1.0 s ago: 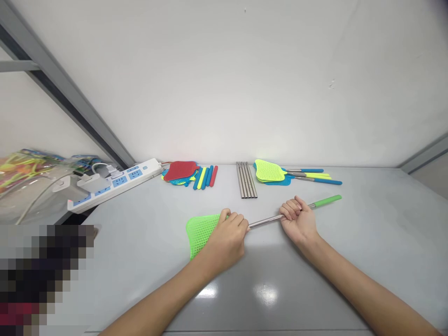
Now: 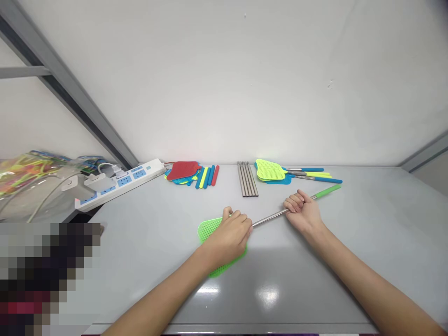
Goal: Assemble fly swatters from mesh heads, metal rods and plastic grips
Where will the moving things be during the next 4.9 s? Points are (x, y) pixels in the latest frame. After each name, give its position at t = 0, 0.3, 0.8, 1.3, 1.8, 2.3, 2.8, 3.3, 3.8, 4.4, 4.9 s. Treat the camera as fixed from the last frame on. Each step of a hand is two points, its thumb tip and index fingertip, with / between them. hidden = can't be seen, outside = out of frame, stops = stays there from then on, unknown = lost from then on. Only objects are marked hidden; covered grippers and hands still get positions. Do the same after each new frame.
green fly swatter with metal rod and green grip: (264, 221) (264, 223) (263, 222) (260, 218) (257, 210) (253, 207) (254, 208) (253, 211) (249, 211) (248, 209) (249, 213)
left hand: (250, 227)/(247, 238) (250, 229)/(248, 241) (245, 229)/(248, 241) (252, 223)/(242, 236) (244, 216)/(240, 226) (239, 211)/(236, 219) (240, 213)/(236, 222) (238, 214)/(235, 225) (233, 214)/(234, 223) (232, 212)/(231, 223) (238, 216)/(234, 228)
right hand: (297, 191)/(305, 202) (297, 193)/(305, 204) (296, 194)/(303, 207) (292, 190)/(298, 200) (303, 185)/(304, 188) (313, 182)/(315, 187) (326, 189)/(323, 193) (325, 191)/(323, 199) (323, 193)/(321, 201) (322, 192)/(320, 201) (320, 191)/(317, 202)

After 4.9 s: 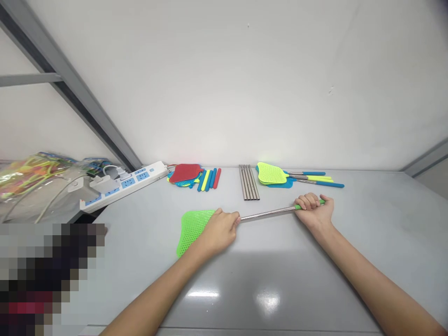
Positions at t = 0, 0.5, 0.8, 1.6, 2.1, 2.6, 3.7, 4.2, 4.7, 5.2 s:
left hand: (240, 219)/(235, 231) (243, 219)/(238, 232) (245, 220)/(239, 233) (241, 221)/(238, 231) (242, 220)/(239, 231) (242, 220)/(239, 231) (245, 220)/(240, 231) (249, 221)/(242, 233) (252, 227)/(244, 238) (250, 224)/(243, 238)
right hand: (321, 195)/(318, 206) (323, 192)/(319, 200) (325, 193)/(320, 199) (323, 200)/(321, 203) (322, 201)/(317, 204) (321, 200)/(315, 204) (311, 191)/(313, 196) (310, 193)/(317, 200) (312, 197)/(319, 204) (314, 194)/(319, 204)

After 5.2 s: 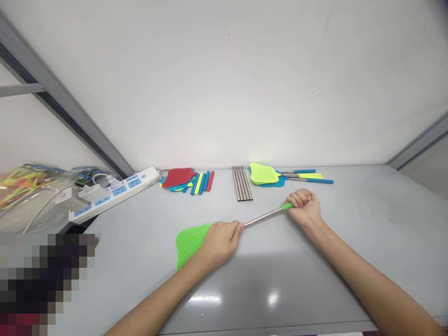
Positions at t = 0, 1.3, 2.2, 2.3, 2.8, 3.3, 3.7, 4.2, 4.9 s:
right hand: (304, 191)/(309, 201) (295, 195)/(301, 207) (294, 193)/(292, 197) (294, 193)/(295, 202) (295, 196)/(297, 209) (296, 197)/(297, 209) (297, 197)/(297, 210) (295, 198)/(295, 212) (297, 193)/(284, 194)

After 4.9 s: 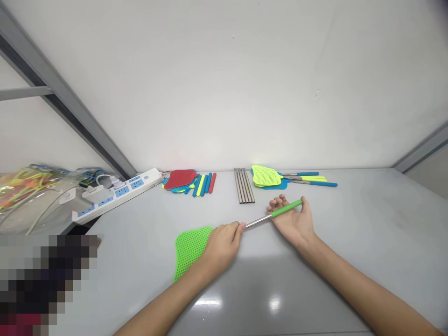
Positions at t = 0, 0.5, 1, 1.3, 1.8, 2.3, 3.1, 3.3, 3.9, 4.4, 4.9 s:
green fly swatter with metal rod and green grip: (247, 226) (250, 229) (253, 234) (250, 232) (249, 232) (248, 231) (247, 222) (247, 219) (256, 209) (260, 213) (260, 214)
left hand: (243, 225)/(239, 240) (247, 227)/(242, 244) (251, 235)/(247, 247) (251, 235)/(244, 242) (251, 236)/(244, 241) (250, 235)/(243, 241) (244, 225)/(245, 227) (240, 222)/(241, 222) (223, 202)/(212, 193) (234, 212)/(236, 206) (236, 212)/(238, 206)
right hand: (301, 196)/(288, 197) (294, 192)/(294, 197) (289, 196)/(298, 212) (287, 200)/(295, 216) (286, 202)/(294, 218) (283, 203)/(292, 218) (288, 196)/(296, 207) (291, 194)/(299, 204) (304, 190)/(312, 200) (305, 193)/(313, 202) (307, 195)/(315, 205)

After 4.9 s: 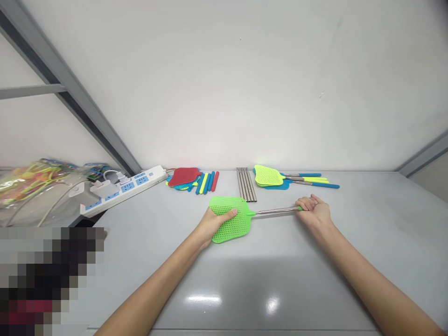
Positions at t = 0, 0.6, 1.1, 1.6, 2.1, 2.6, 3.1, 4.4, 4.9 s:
right hand: (309, 196)/(316, 206) (306, 200)/(313, 209) (304, 200)/(312, 210) (318, 186)/(318, 195) (308, 192)/(314, 206) (302, 198)/(309, 210) (300, 197)/(308, 207) stops

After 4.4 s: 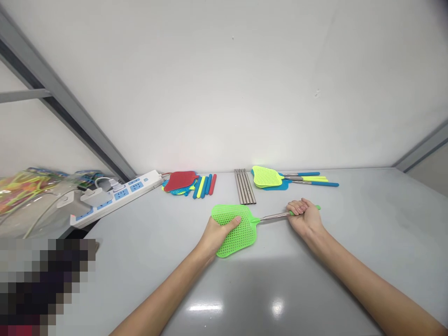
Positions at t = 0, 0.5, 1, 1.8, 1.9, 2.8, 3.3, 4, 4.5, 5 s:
green fly swatter with metal rod and green grip: (264, 219) (264, 217) (263, 216) (262, 217) (262, 217) (254, 208) (254, 208) (256, 210) (267, 214) (267, 214)
left hand: (241, 216)/(241, 212) (241, 214)/(243, 211) (241, 214)/(242, 211) (240, 215)/(242, 210) (240, 215)/(242, 210) (222, 205)/(229, 204) (223, 205)/(228, 204) (226, 207)/(231, 205) (235, 211)/(240, 207) (236, 212)/(241, 206)
right hand: (299, 199)/(307, 210) (297, 198)/(306, 208) (297, 198)/(306, 207) (296, 198)/(306, 206) (295, 197)/(305, 205) (274, 203)/(269, 200) (273, 202)/(264, 200) (272, 204)/(260, 203) (265, 215)/(255, 213) (262, 216)/(256, 212)

